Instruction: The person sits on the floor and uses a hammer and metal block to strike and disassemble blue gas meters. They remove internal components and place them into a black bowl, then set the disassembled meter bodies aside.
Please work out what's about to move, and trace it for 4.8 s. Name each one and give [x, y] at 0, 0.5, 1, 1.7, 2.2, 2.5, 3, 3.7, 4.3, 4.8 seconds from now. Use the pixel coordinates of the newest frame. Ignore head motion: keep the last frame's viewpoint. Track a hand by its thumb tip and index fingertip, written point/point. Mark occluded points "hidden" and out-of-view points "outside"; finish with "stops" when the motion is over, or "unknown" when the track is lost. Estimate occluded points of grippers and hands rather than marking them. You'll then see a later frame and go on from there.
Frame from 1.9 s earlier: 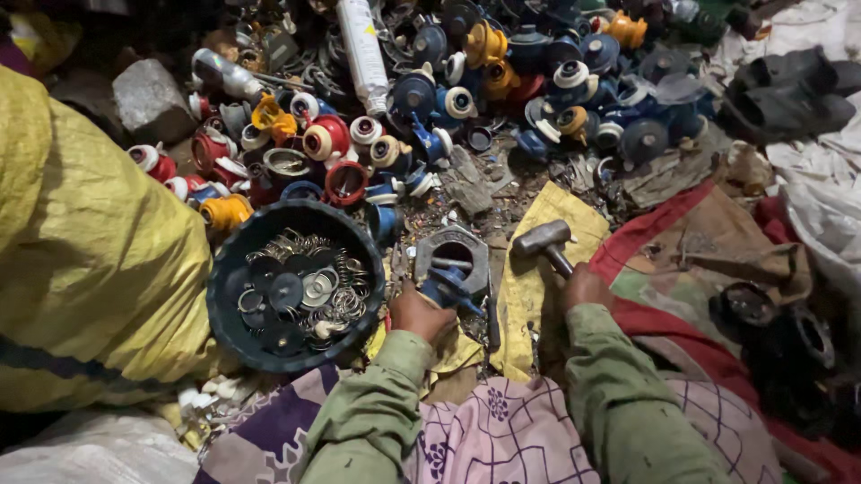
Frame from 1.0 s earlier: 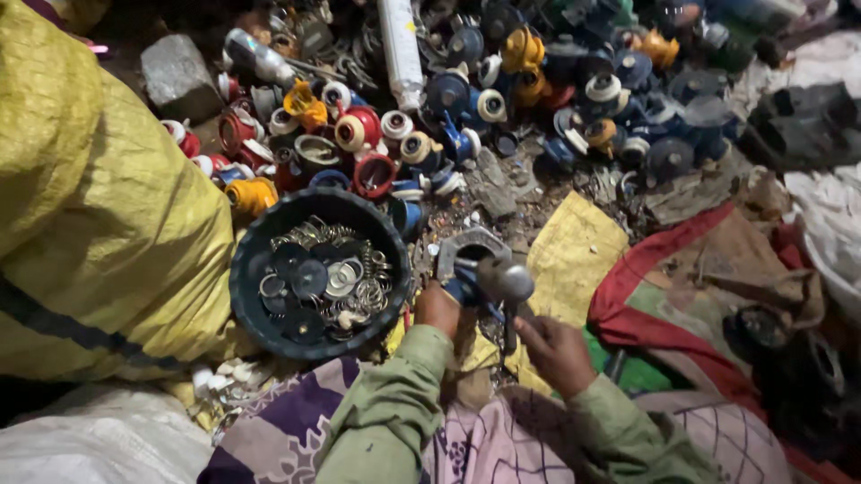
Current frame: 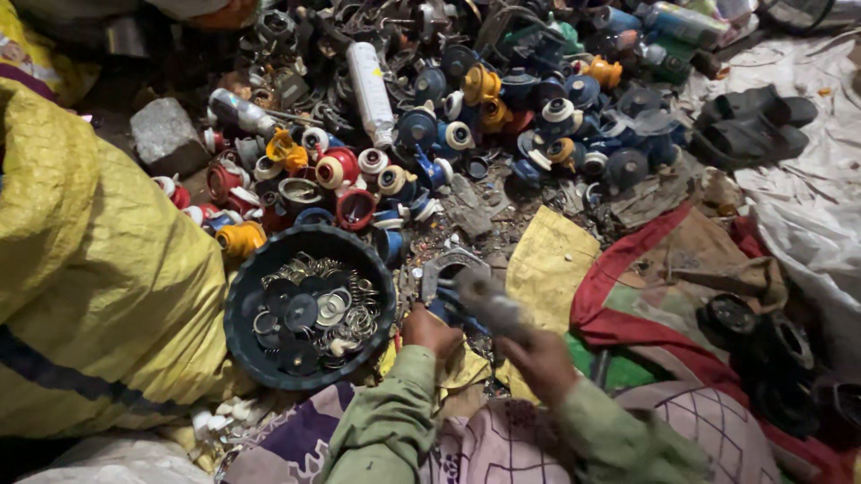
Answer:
steel-headed hammer: [490, 305] [541, 323] [534, 303] [579, 334] [503, 291] [493, 303] [561, 295] [557, 324] [546, 343] [544, 291]
right hand: [501, 338]/[507, 346] [529, 348]/[523, 338] [540, 344]/[528, 344] [535, 339]/[526, 348] [511, 329]/[517, 357] [496, 334]/[487, 310] [551, 328]/[533, 329] [541, 327]/[518, 296] [520, 338]/[520, 314] [541, 315]/[534, 321]

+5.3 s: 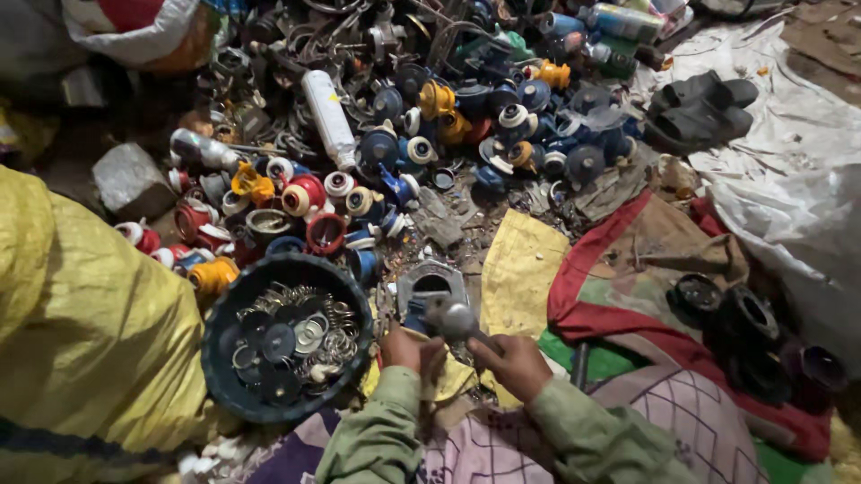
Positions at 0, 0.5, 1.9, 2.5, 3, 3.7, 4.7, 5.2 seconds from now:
steel-headed hammer: [457, 323] [451, 323] [495, 337] stops
blue gas regulator body: [421, 316] [418, 313] [287, 334] [279, 328] [293, 327] [320, 320] [394, 371] [397, 383]
round blue regulator cover: hidden hidden [422, 281] [426, 280] outside outside stops
silver diaphragm disc with black rim: hidden hidden [282, 332] [268, 326] [287, 324] [319, 313] [412, 367] [414, 381]
left hand: [425, 325]/[413, 332] [425, 331]/[405, 326] [314, 349]/[307, 344] [302, 339]/[304, 332] [315, 338]/[315, 333] [324, 343]/[296, 316] [398, 387]/[394, 335] [390, 401]/[410, 353]
right hand: [474, 348]/[481, 362] [466, 344]/[471, 357] [428, 307]/[419, 291] [428, 280]/[446, 283] [229, 193]/[229, 194] [282, 228]/[312, 137] [415, 409]/[401, 397] [426, 421]/[399, 384]

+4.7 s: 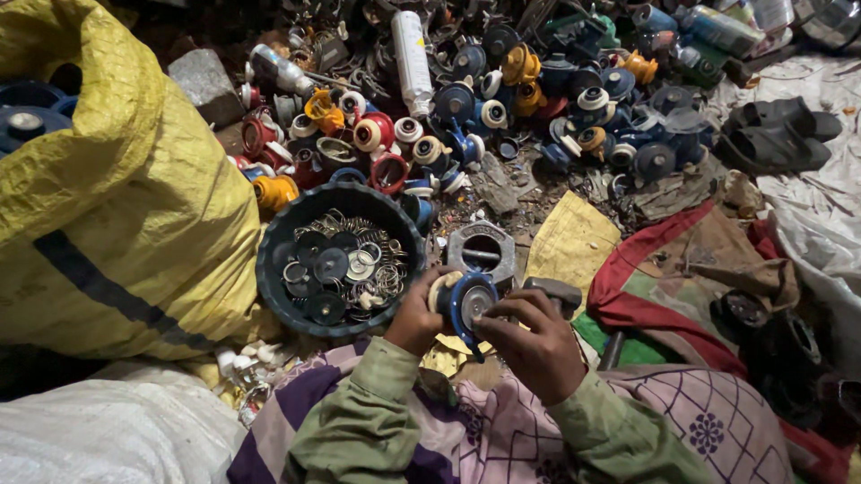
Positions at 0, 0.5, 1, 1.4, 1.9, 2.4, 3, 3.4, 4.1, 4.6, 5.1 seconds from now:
blue gas regulator body: [465, 302] [465, 315] [462, 307] [465, 308] [467, 305] [466, 310] [468, 314] [465, 321] [458, 321] [460, 320] [464, 328]
silver diaphragm disc with black rim: [476, 307] [480, 316] [473, 305] [477, 306] [481, 303] [479, 309] [478, 316] [475, 321] [466, 322] [467, 321] [463, 337]
left hand: [461, 321]/[463, 274] [450, 333]/[473, 295] [442, 327]/[464, 283] [443, 328]/[470, 290] [452, 328]/[469, 286] [454, 330]/[462, 288] [448, 333]/[468, 290] [451, 342]/[470, 300] [446, 334]/[453, 293] [438, 339]/[463, 295] [440, 346]/[467, 300]
right hand: [487, 338]/[479, 322] [493, 352]/[479, 311] [483, 343]/[484, 327] [484, 338]/[489, 323] [493, 344]/[492, 326] [484, 334]/[493, 329] [481, 344]/[489, 326] [476, 357]/[486, 337] [480, 343]/[482, 328] [483, 341]/[488, 334] [504, 317]/[503, 297]

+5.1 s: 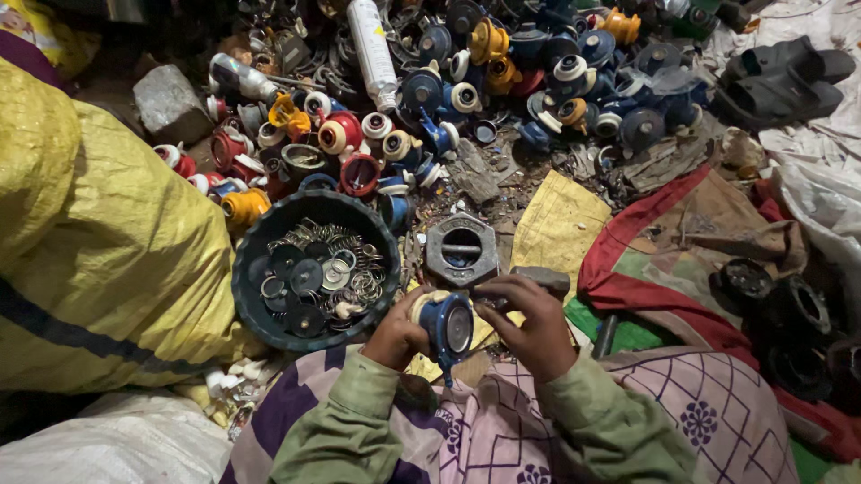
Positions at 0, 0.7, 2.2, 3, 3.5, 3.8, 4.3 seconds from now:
blue gas regulator body: [445, 324] [450, 333] [490, 318] [538, 311] [547, 303] [547, 300] [571, 313]
silver diaphragm disc with black rim: [459, 327] [463, 336] [272, 240] stops
red-handled pliers: hidden hidden [420, 286] [420, 286] [419, 284] [445, 281] [523, 364]
left hand: [421, 345]/[448, 294] [430, 355]/[456, 303] [421, 292]/[405, 260] [413, 312]/[405, 299] [424, 286]/[423, 294] [434, 314]/[439, 320] [504, 407]/[502, 404]
right hand: [478, 312]/[476, 290] [473, 326]/[473, 311] [500, 274]/[468, 295] [566, 297]/[539, 293] [572, 276]/[550, 279] [573, 277]/[560, 276] [613, 288]/[576, 284]

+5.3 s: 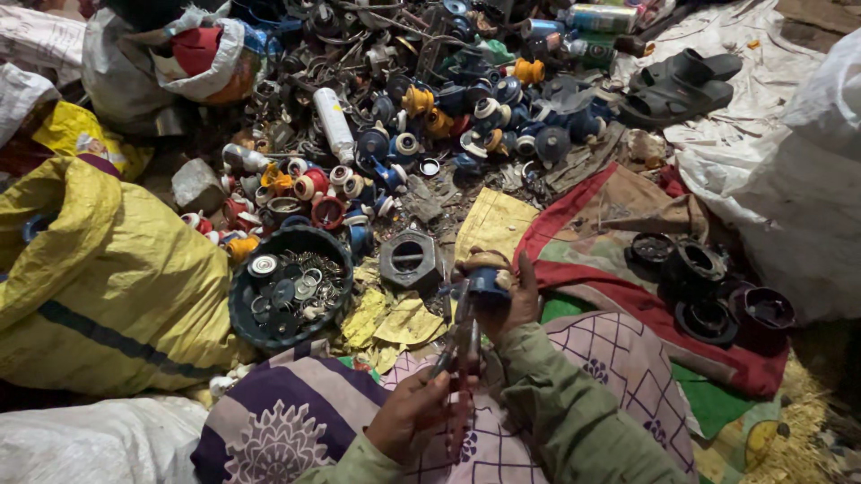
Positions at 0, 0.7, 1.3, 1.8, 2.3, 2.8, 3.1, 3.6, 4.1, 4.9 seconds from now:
steel-headed hammer: [473, 325] [473, 325] [473, 287] [477, 288] [396, 239] [394, 270] [376, 226] [395, 261] [393, 265] [445, 228]
blue gas regulator body: [486, 284] [470, 289] [382, 285] [392, 281] [388, 282] [390, 279] [385, 281] [393, 283] [389, 286] [392, 279]
red-handled pliers: [461, 343] [440, 344] [367, 318] [375, 312] [373, 311] [380, 306] [379, 313] [385, 310] [379, 316] [376, 309]
left hand: [441, 378]/[468, 367] [450, 386]/[458, 384] [377, 340]/[375, 346] [383, 338]/[372, 344] [378, 338]/[368, 343] [380, 335]/[374, 334] [381, 340]/[371, 341] [385, 343]/[378, 342] [384, 345]/[374, 345] [385, 334]/[366, 326]
right hand: [529, 254]/[478, 251] [499, 259]/[468, 259] [467, 280]/[476, 278] [467, 293]/[465, 302] [414, 285]/[417, 240] [417, 310]/[411, 268] [392, 275]/[393, 250] [408, 300]/[413, 266] [407, 292]/[412, 259] [442, 282]/[452, 258]

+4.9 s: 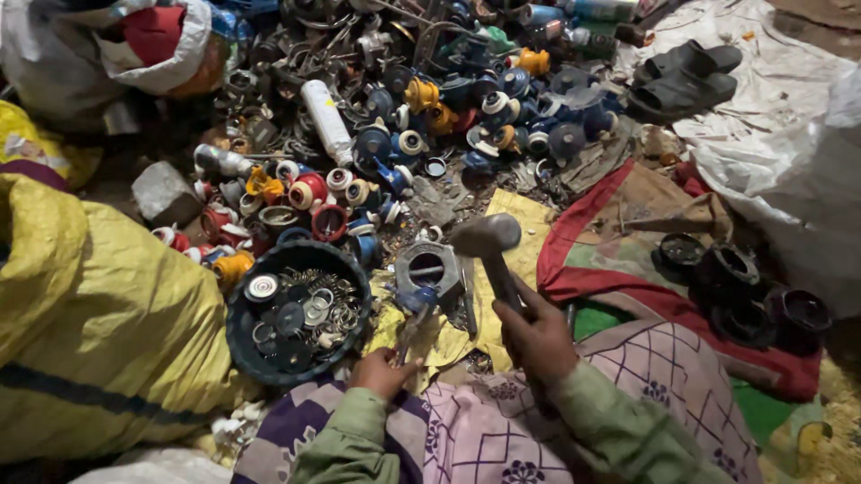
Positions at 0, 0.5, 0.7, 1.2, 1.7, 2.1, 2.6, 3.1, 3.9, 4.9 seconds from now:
steel-headed hammer: [490, 247] [530, 295] stops
blue gas regulator body: [418, 300] [443, 309] [426, 302] [417, 289] [425, 287] [412, 286] [410, 310] stops
red-handled pliers: [406, 337] [417, 348] [410, 339] [406, 321] [416, 330] [408, 334] [408, 347] stops
left hand: [418, 364]/[392, 354] [403, 371]/[406, 341] [392, 353]/[398, 331] [397, 350]/[394, 325] [418, 368]/[402, 330] [417, 351]/[421, 363] [417, 348]/[425, 350] [426, 353]/[435, 356] [419, 346]/[430, 352] [420, 348]/[429, 359]
right hand: [499, 313]/[502, 282] [505, 304]/[510, 310] [504, 304]/[507, 307] [505, 303]/[509, 304] [505, 305]/[509, 307] [505, 305]/[508, 309] [507, 304]/[513, 309] stops

